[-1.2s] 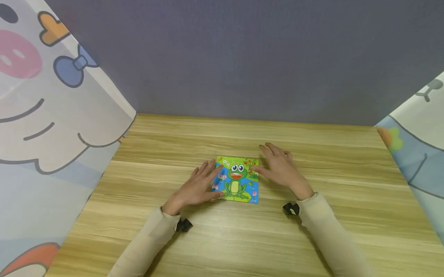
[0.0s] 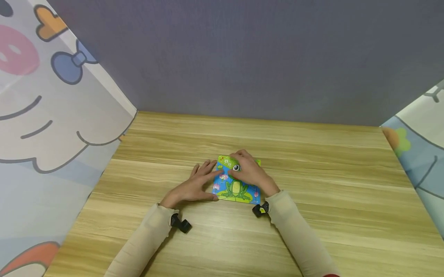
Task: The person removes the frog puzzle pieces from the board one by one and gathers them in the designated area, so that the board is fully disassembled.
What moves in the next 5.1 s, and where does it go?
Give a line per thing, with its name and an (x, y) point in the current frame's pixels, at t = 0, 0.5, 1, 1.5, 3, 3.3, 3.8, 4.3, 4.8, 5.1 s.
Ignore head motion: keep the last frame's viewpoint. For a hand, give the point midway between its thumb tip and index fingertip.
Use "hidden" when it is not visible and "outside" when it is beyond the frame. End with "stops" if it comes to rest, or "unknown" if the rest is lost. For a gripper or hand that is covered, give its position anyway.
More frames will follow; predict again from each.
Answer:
green and blue corner puzzle piece with white flowers: (225, 164) (225, 163) (225, 163) (226, 163) (249, 154) (262, 153) (279, 155) (290, 158) stops
right hand: (228, 164) (227, 166) (226, 167) (226, 168) (256, 150) (269, 149) (287, 150) (298, 153) stops

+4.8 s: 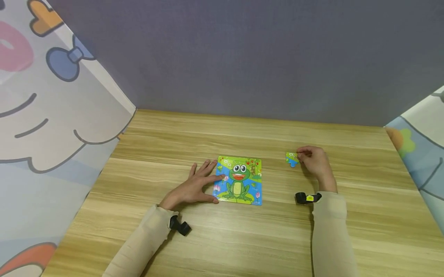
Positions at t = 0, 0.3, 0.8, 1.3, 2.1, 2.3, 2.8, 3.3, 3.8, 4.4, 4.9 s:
puzzle piece with frog eyes: (240, 166) (240, 166) (240, 166) (240, 166) (237, 166) (237, 166) (237, 166) (239, 165) (240, 166) (246, 161) (267, 162)
right hand: (301, 154) (300, 152) (269, 151) (233, 167) (230, 170) (230, 170) (230, 169) (233, 166) (240, 165) (250, 158) (273, 158)

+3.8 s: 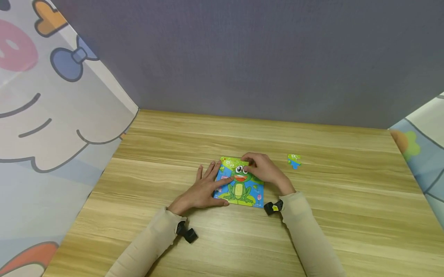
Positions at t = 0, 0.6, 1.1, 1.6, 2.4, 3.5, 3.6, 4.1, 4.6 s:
puzzle piece with frog eyes: (242, 167) (248, 163) (269, 164) (299, 165) (316, 163) stops
right hand: (242, 166) (252, 159) (275, 159) (307, 160) (327, 158) (315, 154) (305, 154) (258, 164) (251, 167)

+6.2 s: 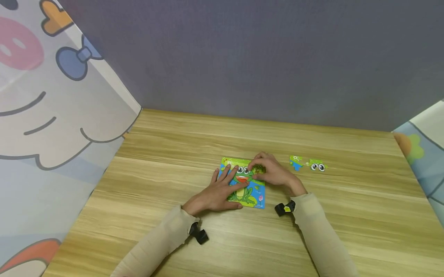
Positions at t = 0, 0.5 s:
right hand: (250, 176) (257, 168)

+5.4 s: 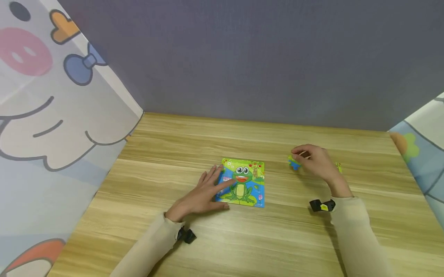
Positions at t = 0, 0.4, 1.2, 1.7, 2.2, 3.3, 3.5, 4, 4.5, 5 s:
blue puzzle piece with pink lotus: (226, 179) (226, 179) (227, 180) (227, 179) (227, 178) (230, 173) (236, 167) (261, 170) (285, 176) (295, 179)
left hand: (233, 197) (224, 202) unknown
right hand: (295, 155) (254, 163) (226, 181) (225, 181) (224, 179) (232, 170) (238, 165) (267, 166) (292, 173) (301, 176)

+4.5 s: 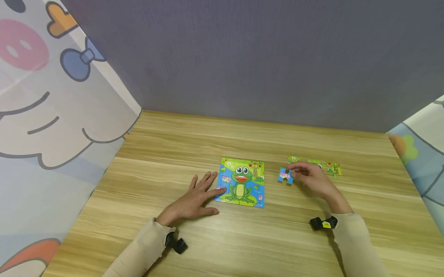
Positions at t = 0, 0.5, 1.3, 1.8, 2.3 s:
blue puzzle piece with pink lotus: (286, 176) (295, 180) (295, 179) (294, 180) hidden
right hand: (293, 173) (301, 176) (303, 176) (294, 171) (258, 171)

